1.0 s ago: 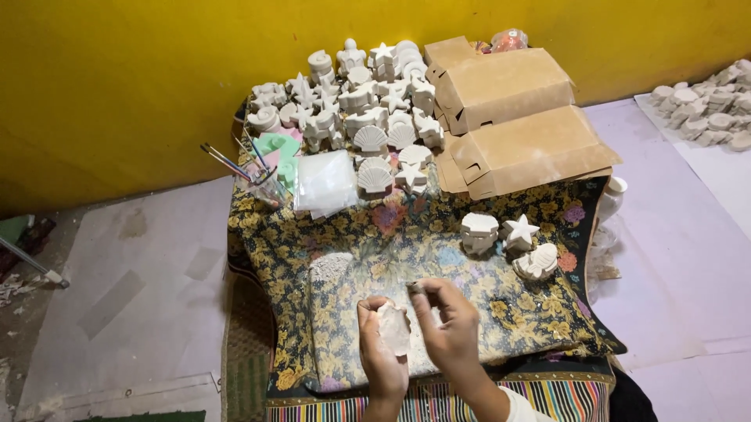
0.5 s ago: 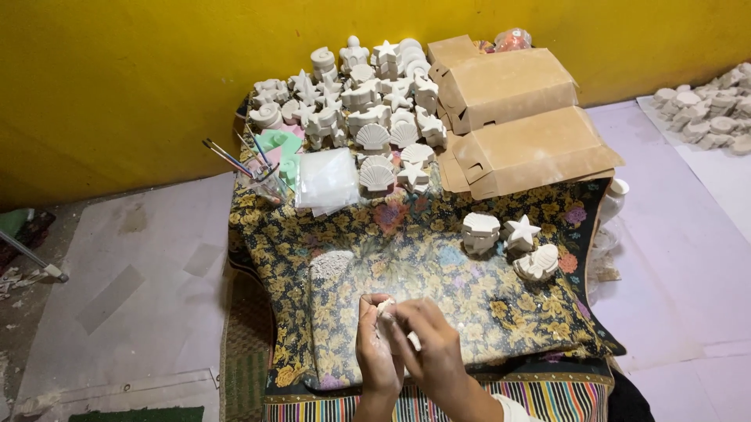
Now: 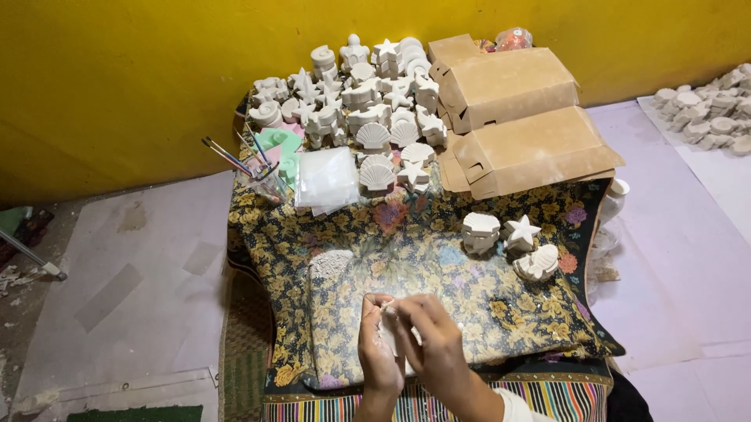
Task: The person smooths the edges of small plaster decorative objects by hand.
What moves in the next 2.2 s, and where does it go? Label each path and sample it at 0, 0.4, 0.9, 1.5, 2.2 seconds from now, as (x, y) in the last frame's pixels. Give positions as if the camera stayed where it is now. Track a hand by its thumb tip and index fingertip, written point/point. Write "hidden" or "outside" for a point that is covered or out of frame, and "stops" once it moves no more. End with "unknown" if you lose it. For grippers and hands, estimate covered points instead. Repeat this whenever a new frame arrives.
small sandpaper piece: (391, 309) (378, 340) (393, 313) (388, 330) (389, 305)
left hand: (378, 311)/(394, 301) (358, 306)/(387, 298) (356, 307)/(394, 306) (340, 302)/(390, 300) (343, 300)/(392, 302)
right hand: (392, 320)/(391, 303) (383, 350)/(378, 338) (393, 323)/(392, 308) (391, 341)/(387, 326) (393, 316)/(390, 295)

